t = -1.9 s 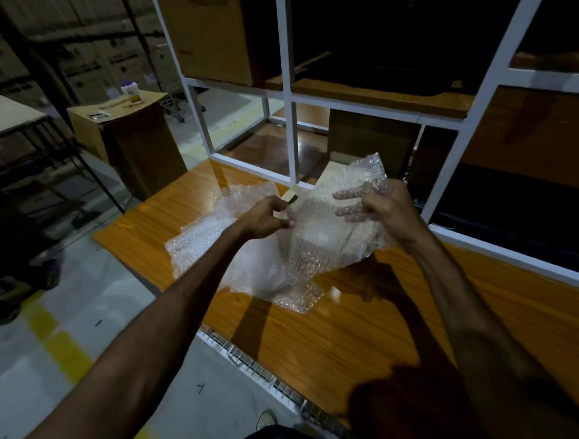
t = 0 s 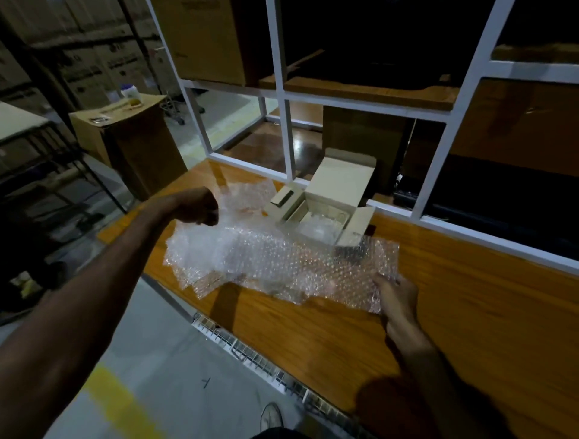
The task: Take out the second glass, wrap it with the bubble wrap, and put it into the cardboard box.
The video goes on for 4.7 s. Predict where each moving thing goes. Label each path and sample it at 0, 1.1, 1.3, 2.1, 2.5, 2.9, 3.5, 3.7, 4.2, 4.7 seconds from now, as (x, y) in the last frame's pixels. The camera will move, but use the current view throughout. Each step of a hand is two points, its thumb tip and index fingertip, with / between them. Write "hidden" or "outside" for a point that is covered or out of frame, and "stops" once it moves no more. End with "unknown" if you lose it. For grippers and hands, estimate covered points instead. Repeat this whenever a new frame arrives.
long bubble wrap strip: (294, 262) (315, 317) (309, 320) (296, 306) stops
small clear drinking glass: (337, 218) (337, 218) (337, 218) (337, 218) (332, 217) (328, 216) (323, 215) (319, 202) (307, 241) (302, 299)
left hand: (209, 219)/(212, 218) (305, 307)/(283, 280) (295, 296)/(276, 273) (272, 265)/(249, 248) (273, 280)/(263, 272) (275, 292)/(269, 282) (273, 294)/(267, 284) (273, 291)/(266, 280) (258, 286)/(254, 277) (250, 284)/(236, 268)
right hand: (373, 274)/(378, 271) (309, 319)/(313, 292) (303, 322)/(307, 295) (321, 324)/(322, 297) (329, 226)/(327, 228) (326, 224)/(338, 215) (328, 194)/(328, 204) (338, 198)/(337, 190) (327, 240)/(321, 242) (319, 308)/(313, 310)

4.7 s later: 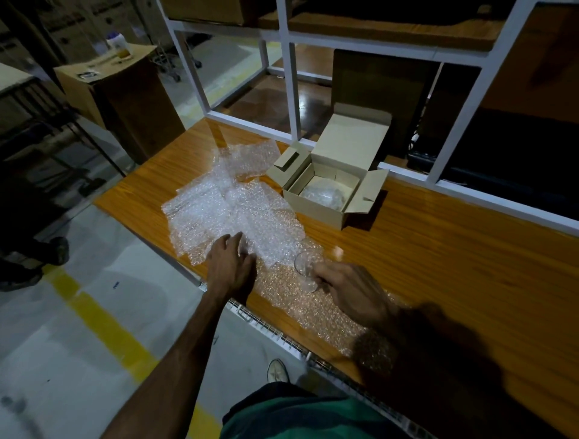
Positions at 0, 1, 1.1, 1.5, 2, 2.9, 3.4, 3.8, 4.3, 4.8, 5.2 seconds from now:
long bubble wrap strip: (282, 282) (284, 278) (283, 279) (301, 273) (374, 301) (352, 314) (343, 309) (333, 306) (330, 300) (333, 293) (334, 294)
left hand: (253, 253)/(239, 237) (235, 236)/(228, 232) (231, 237)/(230, 237) (240, 225)/(242, 230) (280, 231)/(289, 244) (305, 269)/(301, 264) (298, 260)/(301, 265) (300, 272)/(300, 254) (305, 261)/(294, 271) (289, 289)/(296, 257) (299, 273)/(296, 261)
right hand: (326, 278)/(320, 280) (304, 284)/(312, 249) (305, 284)/(312, 249) (306, 284)/(311, 250) (308, 286)/(315, 252) (320, 258)/(326, 226) (304, 261)/(301, 243) (310, 261)/(302, 243) (300, 266)/(301, 254) (313, 266)/(311, 256) (317, 264)/(309, 262)

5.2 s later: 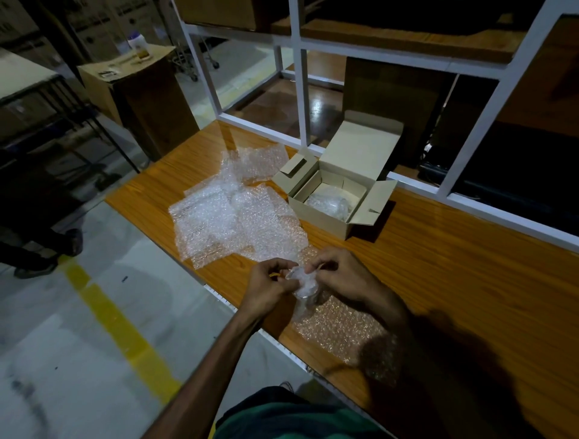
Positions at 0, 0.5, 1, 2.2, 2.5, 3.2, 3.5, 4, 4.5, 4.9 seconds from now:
long bubble wrap strip: (326, 317) (326, 320) (327, 325) (340, 323) (338, 322) (314, 308) (317, 309) (307, 300) (302, 293) (303, 294)
left hand: (299, 283)/(296, 271) (299, 291)/(297, 274) (312, 294)/(304, 263) (314, 296)/(305, 262) (313, 296)/(304, 262) (309, 293)/(304, 264) (308, 297)/(311, 270) (325, 330)/(308, 261) (290, 291)/(291, 277) (303, 285)/(294, 277)
right hand: (318, 276)/(309, 273) (312, 276)/(305, 277) (312, 284)/(308, 289) (360, 289)/(364, 292) (348, 284)/(352, 279) (325, 286)/(319, 266) (315, 289)/(316, 268) (315, 280)/(312, 265) (314, 282)/(309, 269) (309, 280)/(307, 279)

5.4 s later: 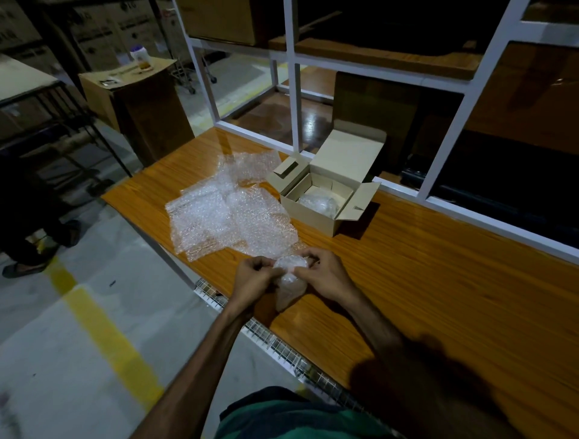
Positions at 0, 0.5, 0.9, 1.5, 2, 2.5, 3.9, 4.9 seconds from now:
long bubble wrap strip: (289, 279) (292, 281) (290, 277) (294, 278) (292, 281) (292, 279) (287, 276) (310, 234)
small clear drinking glass: (289, 274) (293, 276) (289, 274) (295, 275) (294, 276) (292, 277) (287, 276) (311, 235)
left hand: (284, 272)/(280, 273) (289, 271)/(280, 274) (281, 273)/(272, 268) (288, 275)/(281, 268) (288, 281)/(283, 272) (290, 287)/(283, 300) (286, 275)/(270, 273) (288, 237)/(281, 220)
right hand: (289, 270)/(295, 254) (292, 272)/(303, 262) (303, 261)/(308, 259) (301, 268)/(298, 281) (298, 272)/(304, 266) (303, 273)/(305, 267) (289, 271)/(289, 260) (308, 238)/(318, 219)

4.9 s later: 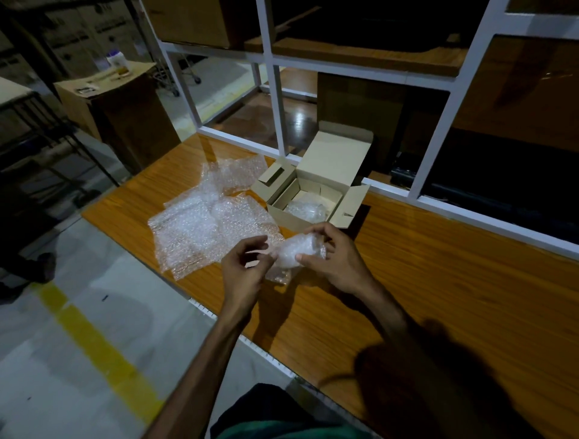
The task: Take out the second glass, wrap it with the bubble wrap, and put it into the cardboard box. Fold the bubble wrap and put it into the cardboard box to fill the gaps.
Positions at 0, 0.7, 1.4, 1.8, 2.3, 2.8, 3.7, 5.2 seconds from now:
long bubble wrap strip: (297, 251) (305, 196) (316, 193) stops
small clear drinking glass: (299, 251) (305, 196) (316, 193) stops
bubble wrap sheet: (249, 224) (249, 224) (249, 224) (249, 224) (249, 224) (249, 224) (241, 227) (258, 247)
left hand: (274, 253)/(267, 236) (300, 204)/(303, 181) (305, 194)/(313, 178) (308, 190)/(314, 182) (308, 195)/(314, 181) (301, 190)/(303, 180) (242, 245)/(244, 243) (244, 250)/(249, 246)
right hand: (295, 254)/(305, 232) (302, 203)/(313, 182) (322, 200)/(321, 183) (334, 191)/(329, 189) (334, 191)/(331, 191) (329, 196)/(322, 190) (268, 240)/(276, 234) (289, 252)/(296, 241)

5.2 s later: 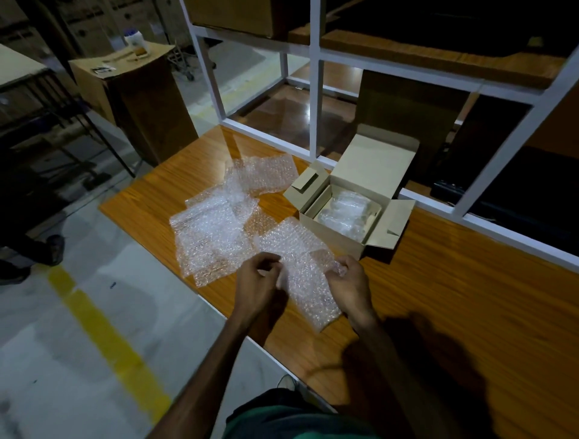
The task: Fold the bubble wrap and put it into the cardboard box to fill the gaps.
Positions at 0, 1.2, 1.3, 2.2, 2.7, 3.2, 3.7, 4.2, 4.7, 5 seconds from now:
bubble wrap sheet: (303, 269) (327, 320) stops
wide bubble wrap sheet: (211, 241) (246, 247) (249, 247) (253, 242) (277, 255) (299, 269) (293, 266) (300, 275) (306, 273) (308, 269)
left hand: (278, 263)/(282, 260) (260, 262)/(261, 263) (261, 259)/(264, 260) (205, 182)/(206, 186) (314, 260)/(316, 263) (289, 260)/(290, 253) (261, 247)/(255, 248) (265, 265)/(265, 265) (268, 266)/(272, 255) (271, 260)/(274, 253)
right hand: (325, 269)/(332, 256) (250, 238)/(263, 242) (264, 245)/(269, 246) (312, 261)/(315, 259) (321, 266)/(314, 268) (329, 260)/(327, 266) (329, 269)/(332, 263) (334, 279)/(335, 271) (343, 271)/(340, 255) (346, 269)/(343, 254)

